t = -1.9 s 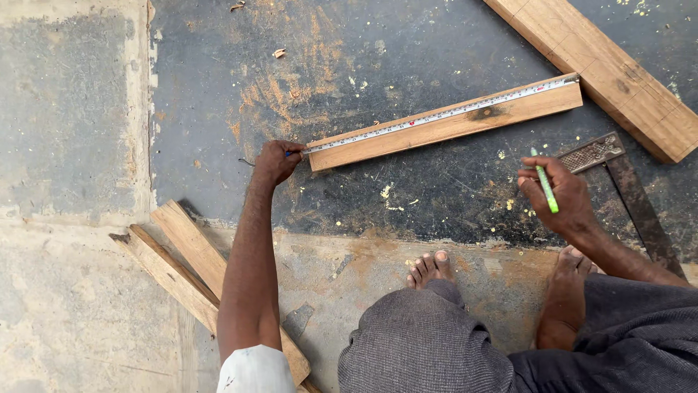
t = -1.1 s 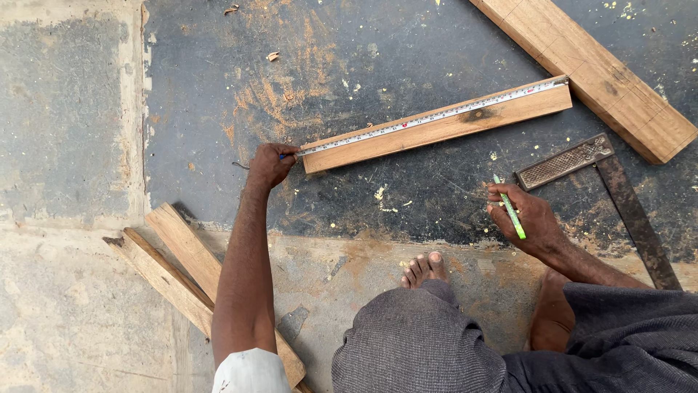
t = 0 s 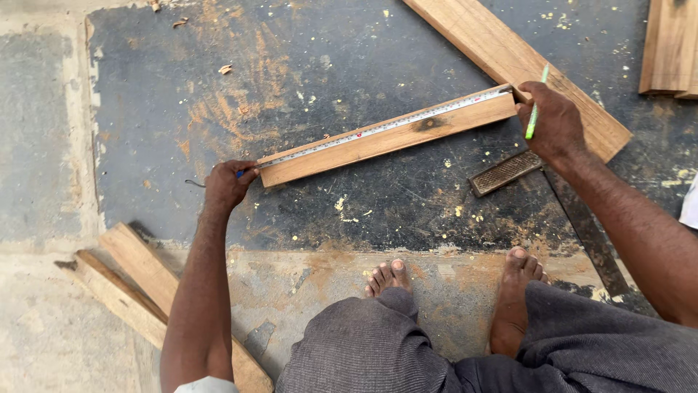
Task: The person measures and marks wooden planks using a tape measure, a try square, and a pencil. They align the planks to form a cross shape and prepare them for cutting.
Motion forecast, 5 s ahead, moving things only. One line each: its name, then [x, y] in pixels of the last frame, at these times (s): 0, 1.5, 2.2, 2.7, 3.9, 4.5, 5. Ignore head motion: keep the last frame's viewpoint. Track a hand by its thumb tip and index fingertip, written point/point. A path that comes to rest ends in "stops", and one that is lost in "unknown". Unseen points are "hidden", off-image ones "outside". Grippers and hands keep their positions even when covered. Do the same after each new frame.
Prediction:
short wooden plank with dark knot: [388, 139] [396, 132] [396, 132] [396, 132] [358, 150] stops
blue tape measure: [239, 175] [252, 170] [254, 169] hidden [417, 225] stops
green pencil: [537, 104] [517, 103] [575, 117] [592, 197] [447, 157] stops
metal try square: [554, 178] [554, 178] [554, 178] [561, 172] [425, 130] stops
left hand: [263, 168]/[259, 161] [269, 165]/[263, 165] [271, 164]/[263, 166] [431, 237]/[418, 212] [394, 117]/[387, 95] [397, 123]/[383, 99] [396, 123]/[382, 100]
right hand: [517, 109]/[521, 92] [490, 101]/[487, 95] [542, 93]/[535, 91] [558, 202]/[592, 180] [424, 164]/[440, 144] [431, 160]/[435, 148] [430, 159]/[435, 146]

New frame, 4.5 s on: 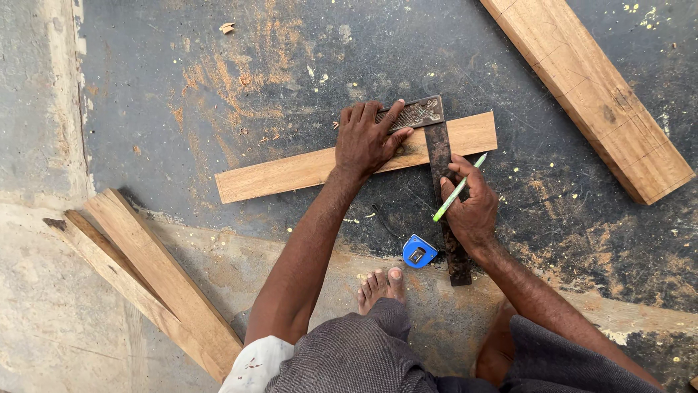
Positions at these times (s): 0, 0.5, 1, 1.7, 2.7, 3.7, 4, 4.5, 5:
short wooden plank with dark knot: [358, 158] [358, 158] [356, 157] [370, 148] [356, 157] [358, 192] stops
green pencil: [459, 188] [460, 187] [494, 147] [479, 135] [488, 179] [506, 154] [509, 144] [500, 152] [493, 143]
metal try square: [438, 147] [439, 147] [439, 147] [437, 138] [440, 143] [441, 175] [446, 181] stops
left hand: [412, 133]/[400, 100] [411, 132]/[399, 101] [409, 132]/[399, 102] [416, 119]/[406, 82] [412, 128]/[402, 97] [409, 193]/[410, 141] [415, 191]/[420, 141] [412, 189]/[422, 142] [408, 187]/[424, 143]
right hand: [443, 183]/[451, 169] [443, 182]/[452, 166] [473, 137]/[472, 130] [460, 130]/[459, 119] [471, 173]/[467, 158] [484, 158]/[480, 145] [485, 159]/[480, 156] [481, 166]/[476, 161] [474, 157]/[470, 153]

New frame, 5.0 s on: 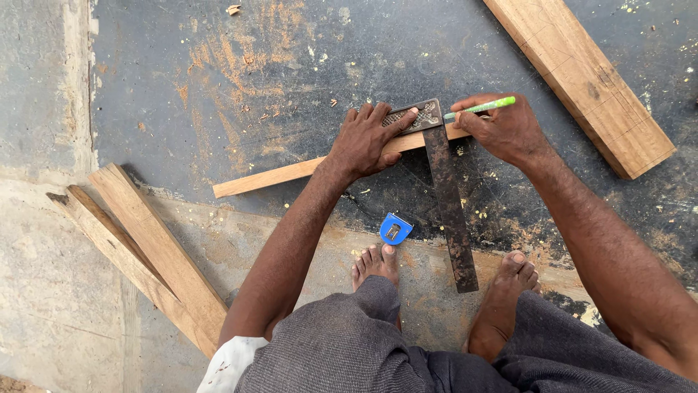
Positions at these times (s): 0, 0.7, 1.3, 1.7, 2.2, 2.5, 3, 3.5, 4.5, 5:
short wooden plank with dark knot: [351, 159] [347, 153] [341, 157] [341, 156] [342, 156] [342, 156] [340, 156] [341, 154] [366, 164] [350, 157]
green pencil: [480, 108] [463, 125] [472, 129] [469, 128] [467, 129] [467, 129] [451, 107] [467, 137] [506, 210] [626, 300]
metal try square: [438, 151] [345, 112] [416, 128] [419, 123] [412, 123] [414, 123] [413, 123] [414, 121] [447, 202] [664, 259]
left hand: [399, 157]/[414, 112] [315, 130]/[293, 122] [394, 191]/[415, 157] [380, 181]/[417, 146] [398, 190]/[417, 143] [398, 192]/[421, 141] [399, 193]/[424, 141] [400, 192]/[424, 140] [382, 208]/[407, 184] [372, 186]/[371, 133]
right hand: [461, 122]/[458, 120] [452, 142]/[456, 123] [455, 143]/[453, 141] [453, 144]/[451, 140] [451, 144]/[449, 140] [451, 144]/[449, 140] [441, 126]/[441, 126] [448, 140]/[443, 132] [484, 229]/[505, 198] [618, 280]/[635, 289]

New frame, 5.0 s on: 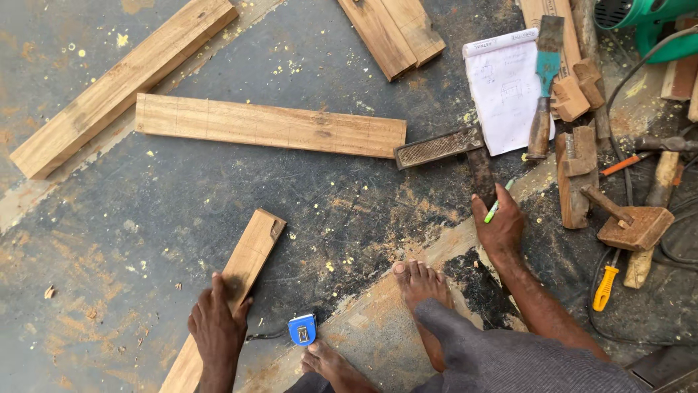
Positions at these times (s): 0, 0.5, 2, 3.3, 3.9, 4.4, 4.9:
short wooden plank with dark knot: [221, 303] [206, 277] [288, 277] [284, 268] [264, 265] [268, 267] [272, 272]
green pencil: [498, 202] hidden [507, 140] stops
metal try square: [478, 167] [446, 179] [232, 225] stops
small wooden marking gauge: [578, 91] hidden [578, 92] [202, 206] [179, 201] [190, 221] [197, 212]
left hand: [260, 304]/[220, 273] [181, 270]/[209, 262] [272, 253]/[245, 245] [284, 238]/[237, 235] [276, 237]/[230, 235] [283, 234]/[234, 234] [279, 239]/[233, 235]
right hand: [476, 200]/[492, 193] [444, 161]/[461, 132] [552, 123]/[583, 90] [222, 209]/[208, 194] [194, 219]/[198, 186] [192, 224]/[191, 193] [204, 222]/[196, 192]

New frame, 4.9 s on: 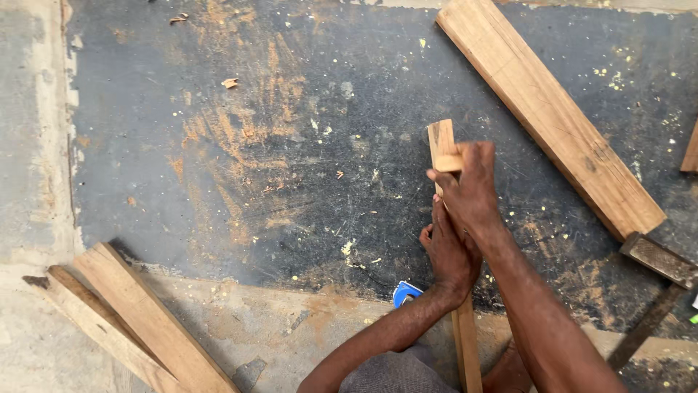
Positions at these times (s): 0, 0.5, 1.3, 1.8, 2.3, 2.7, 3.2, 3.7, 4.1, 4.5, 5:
short wooden plank with dark knot: [457, 262] [460, 268] [355, 156] [313, 155] [326, 150] [329, 146] [334, 146] [339, 151] [336, 149] stops
small wooden marking gauge: [450, 163] [496, 167] [468, 257] [444, 224] [368, 240] [370, 228] [364, 209] [378, 242] [363, 208] [379, 248] [361, 211]
left hand: [467, 234]/[437, 198] [469, 235]/[438, 196] [373, 171]/[374, 127] [335, 171]/[316, 128] [334, 134]/[281, 101] [336, 128]/[283, 99] [341, 130]/[291, 98] [344, 133]/[296, 99] [343, 135]/[296, 104] [341, 135]/[288, 104] [340, 141]/[291, 108]
right hand: [423, 167]/[448, 140] [488, 133]/[489, 148] [441, 244]/[455, 216] [432, 238]/[435, 220] [357, 261]/[365, 231] [359, 255]/[373, 227] [351, 241]/[368, 216] [353, 246]/[372, 221] [354, 237]/[371, 216] [352, 252]/[368, 225] [346, 237]/[363, 210]

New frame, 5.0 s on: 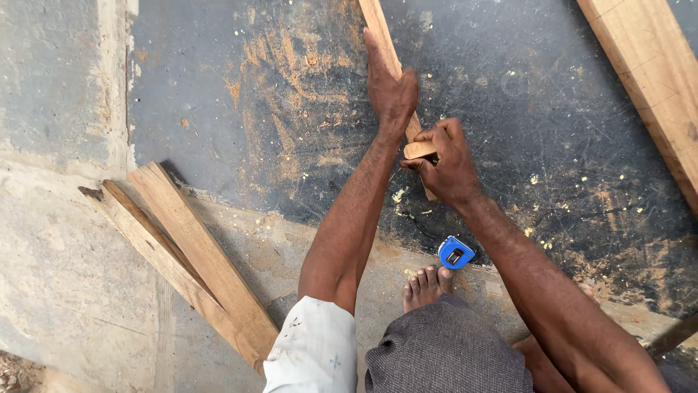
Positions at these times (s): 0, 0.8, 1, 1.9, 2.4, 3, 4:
short wooden plank with dark knot: [397, 87] [368, 114] [367, 116] [368, 127] stops
long wide wooden plank: [649, 82] [649, 82] [652, 92] [572, 130] [591, 117] [600, 105] [584, 127]
small wooden marking gauge: [421, 151] outside [697, 229] [552, 274] [588, 157] [594, 126] [693, 72]
left hand: [408, 74]/[361, 31] [381, 131]/[346, 132] [402, 162]/[404, 107] [567, 230]/[518, 179] [587, 223]/[555, 182] [590, 216]/[561, 179] [574, 225]/[549, 185]
right hand: [402, 176]/[422, 151] [534, 297]/[564, 267] [649, 199]/outside [553, 249]/[554, 240] [589, 172]/[597, 156] [573, 150]/[604, 135] [680, 70]/outside

